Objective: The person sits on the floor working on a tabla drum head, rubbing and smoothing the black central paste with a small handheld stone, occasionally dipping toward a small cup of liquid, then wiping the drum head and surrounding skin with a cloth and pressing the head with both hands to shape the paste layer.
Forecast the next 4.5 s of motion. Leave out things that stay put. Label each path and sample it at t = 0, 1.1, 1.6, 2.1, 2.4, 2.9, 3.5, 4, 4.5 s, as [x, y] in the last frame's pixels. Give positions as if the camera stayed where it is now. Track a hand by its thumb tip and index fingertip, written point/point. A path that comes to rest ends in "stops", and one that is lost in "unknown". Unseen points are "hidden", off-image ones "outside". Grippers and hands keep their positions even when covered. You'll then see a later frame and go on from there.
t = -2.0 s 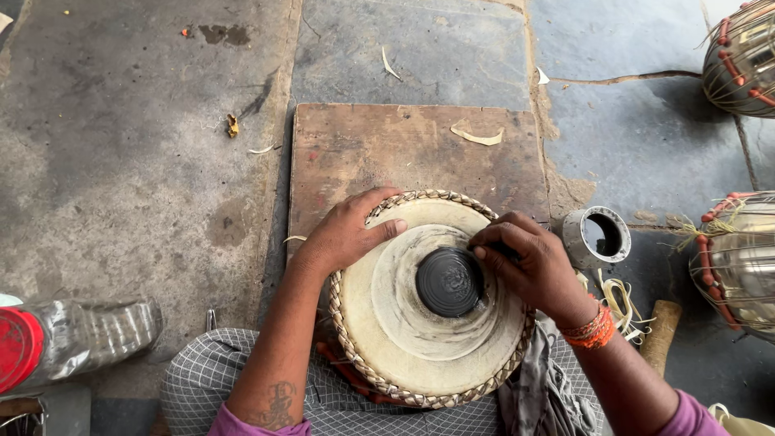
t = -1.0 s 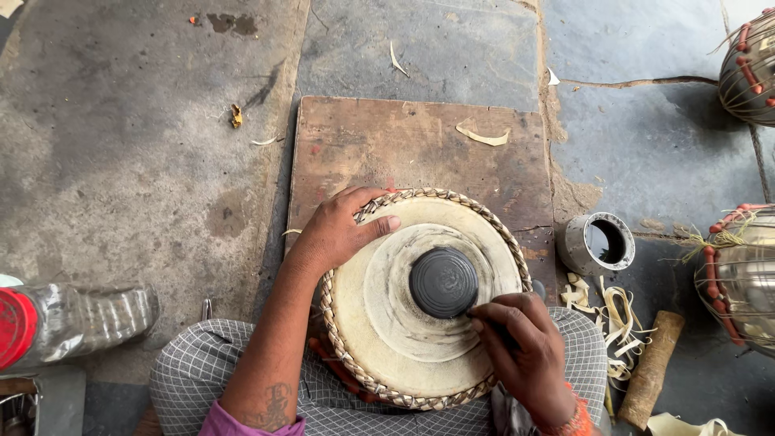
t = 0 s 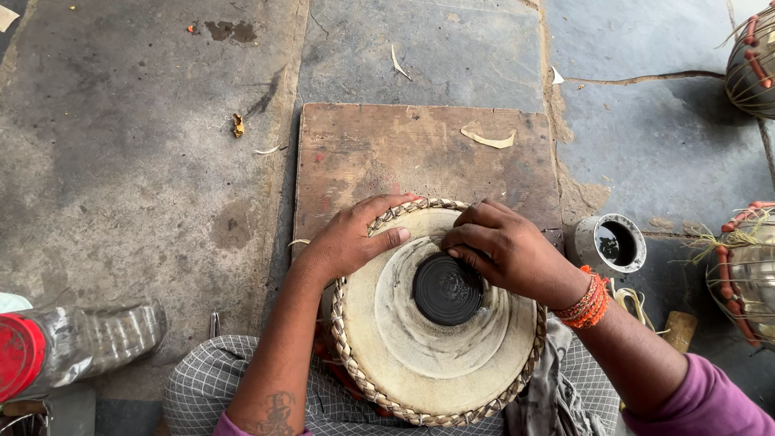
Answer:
small dark smoothing stone: [463, 249] [507, 259] [471, 253] [490, 335] [504, 318] [460, 254] [480, 284] [500, 292] [435, 266]
left hand: [411, 236]/[407, 197] [397, 224]/[371, 186] [411, 229]/[405, 201] [408, 228]/[402, 201] [402, 228]/[384, 199] [415, 226]/[408, 196] [410, 230]/[400, 203] [398, 232]/[375, 210] [415, 239]/[411, 198]
right hand: [452, 255]/[447, 241] [487, 264]/[488, 252] [456, 259]/[451, 246] [473, 337]/[473, 322] [484, 319]/[484, 307] [444, 261]/[440, 248] [469, 289]/[466, 273] [481, 295]/[482, 283] [431, 272]/[422, 259]

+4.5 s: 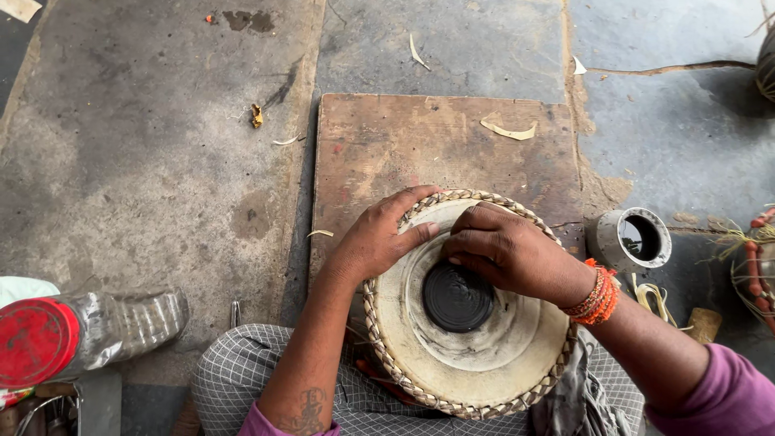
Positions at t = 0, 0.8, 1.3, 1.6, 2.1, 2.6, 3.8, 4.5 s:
tabla drum with cream head and black center: [469, 303] [466, 301] [462, 294] [466, 298] [468, 296] [457, 289] stops
small dark smoothing stone: [460, 257] [509, 339] [524, 261] [478, 259] [511, 324] [520, 270] [516, 260] [532, 314]
left hand: [440, 230]/[435, 188] [435, 227]/[427, 189] [434, 223]/[423, 177] [438, 228]/[427, 183] [440, 227]/[430, 184] [431, 220]/[416, 172] [429, 221]/[412, 173] [420, 216]/[392, 184]
right hand: [456, 263]/[447, 250] [493, 343]/[492, 325] [501, 265]/[501, 252] [469, 265]/[463, 250] [497, 328]/[498, 313] [500, 273]/[497, 261] [496, 265]/[496, 253] [510, 308]/[513, 298]

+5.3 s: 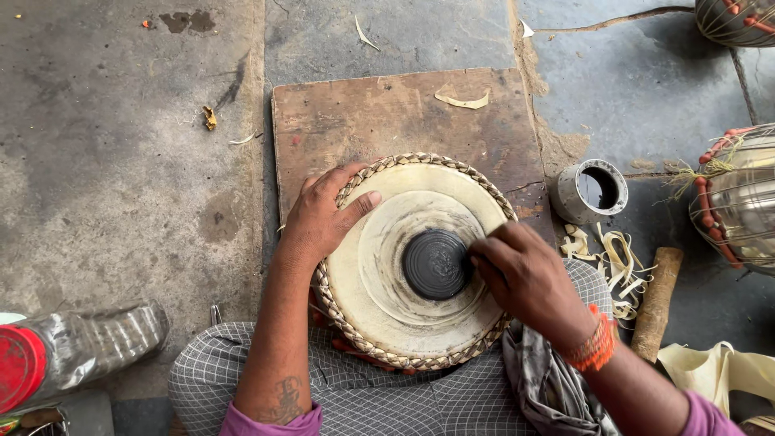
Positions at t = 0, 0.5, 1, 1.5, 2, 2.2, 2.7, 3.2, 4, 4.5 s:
small dark smoothing stone: [483, 259] [488, 238] [465, 226] [489, 278] [481, 215] [459, 213] [465, 229] [487, 271] [496, 214] [457, 220]
left hand: [380, 198]/[361, 163] [375, 197]/[345, 152] [386, 206]/[372, 160] [384, 206]/[360, 162] [384, 208]/[371, 160] [389, 210]/[374, 161] [387, 214]/[371, 166] [384, 211]/[368, 166] [390, 207]/[379, 162] [392, 212]/[379, 167]
right hand: [472, 266]/[471, 252] [467, 240]/[469, 230] [454, 232]/[448, 214] [472, 281]/[472, 268] [462, 220]/[460, 209] [446, 218]/[442, 206] [461, 234]/[450, 215] [475, 273]/[478, 261] [475, 219]/[477, 207] [448, 225]/[439, 208]

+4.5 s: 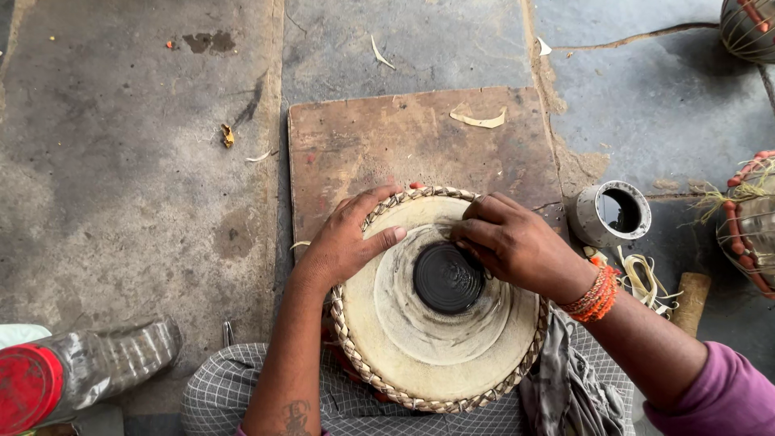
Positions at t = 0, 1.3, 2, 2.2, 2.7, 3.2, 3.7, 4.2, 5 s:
tabla drum with cream head and black center: [438, 299] [450, 295] [445, 295] [443, 291] [440, 273] [447, 291] [447, 293] [445, 285] [449, 292]
small dark smoothing stone: [472, 245] [475, 231] [488, 315] [486, 337] [507, 257] [441, 236] [460, 247] [501, 298] [479, 263]
left hand: [407, 234]/[394, 187] [413, 228]/[406, 184] [407, 226]/[400, 187] [404, 220]/[394, 184] [384, 226]/[347, 182] [412, 213]/[414, 177] [411, 215]/[413, 182] [401, 214]/[384, 186] [417, 221]/[412, 179]
right hand: [463, 250]/[454, 233] [458, 240]/[456, 228] [475, 316]/[475, 304] [472, 338]/[471, 322] [485, 262]/[485, 251] [435, 245]/[427, 231] [458, 257]/[446, 242] [487, 300]/[482, 285] [470, 270]/[462, 253]

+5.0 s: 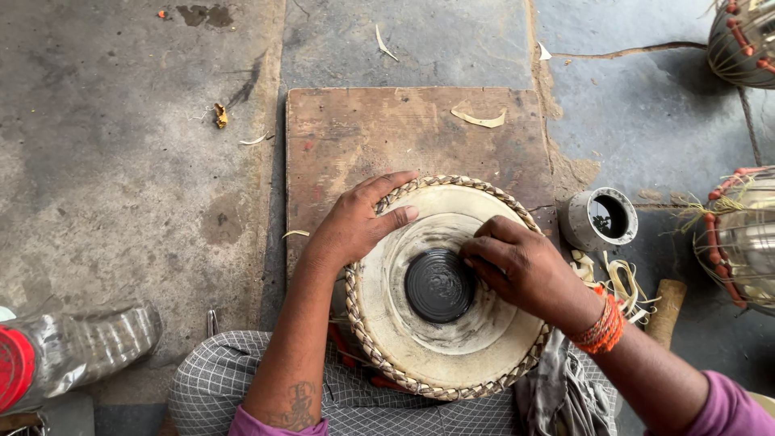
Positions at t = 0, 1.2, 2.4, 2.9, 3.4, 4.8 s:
tabla drum with cream head and black center: [447, 288] [439, 290] [443, 284] [441, 282] [430, 280] [434, 280]
small dark smoothing stone: [480, 260] [470, 260] [473, 256] [503, 329] [503, 251] [509, 241]
left hand: [420, 216]/[415, 172] [415, 220]/[406, 176] [419, 217]/[407, 175] [415, 214]/[391, 172] stops
right hand: [471, 267]/[463, 249] [460, 268]/[456, 252] [464, 261]/[460, 247] [487, 329]/[488, 316] [483, 255]/[483, 243] [490, 245]/[490, 234]

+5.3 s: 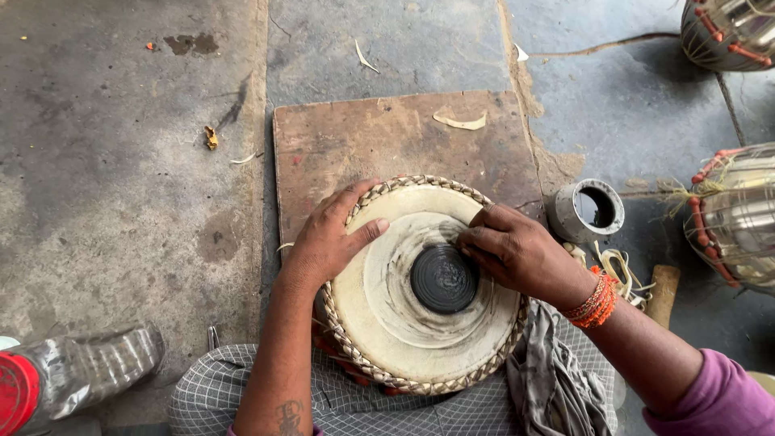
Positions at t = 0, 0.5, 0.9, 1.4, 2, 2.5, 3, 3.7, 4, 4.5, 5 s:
tabla drum with cream head and black center: [424, 285] [423, 282] [427, 285] [430, 290] [425, 282] [436, 291] [434, 291] [437, 287] [439, 291] [433, 289] [432, 284]
small dark smoothing stone: [475, 247] [483, 320] [491, 235] [471, 240] [500, 272] [466, 227] [487, 300] [474, 228] [454, 234] [476, 323] [469, 240]
left hand: [390, 225]/[374, 181] [386, 223]/[365, 177] [393, 226]/[379, 177] [393, 232]/[374, 188] [378, 231]/[339, 193] [396, 225]/[388, 184] [394, 226]/[382, 186] [398, 219]/[389, 180] [399, 223]/[392, 180] [394, 221]/[385, 180] [394, 219]/[387, 177]
right hand: [468, 256]/[460, 238] [464, 316]/[467, 305] [472, 238]/[476, 227] [464, 243]/[460, 227] [485, 270]/[485, 259] [453, 233]/[448, 222] [471, 305]/[472, 291] [458, 233]/[453, 221] [444, 241]/[439, 228] [464, 328]/[462, 312] [452, 248]/[448, 236]

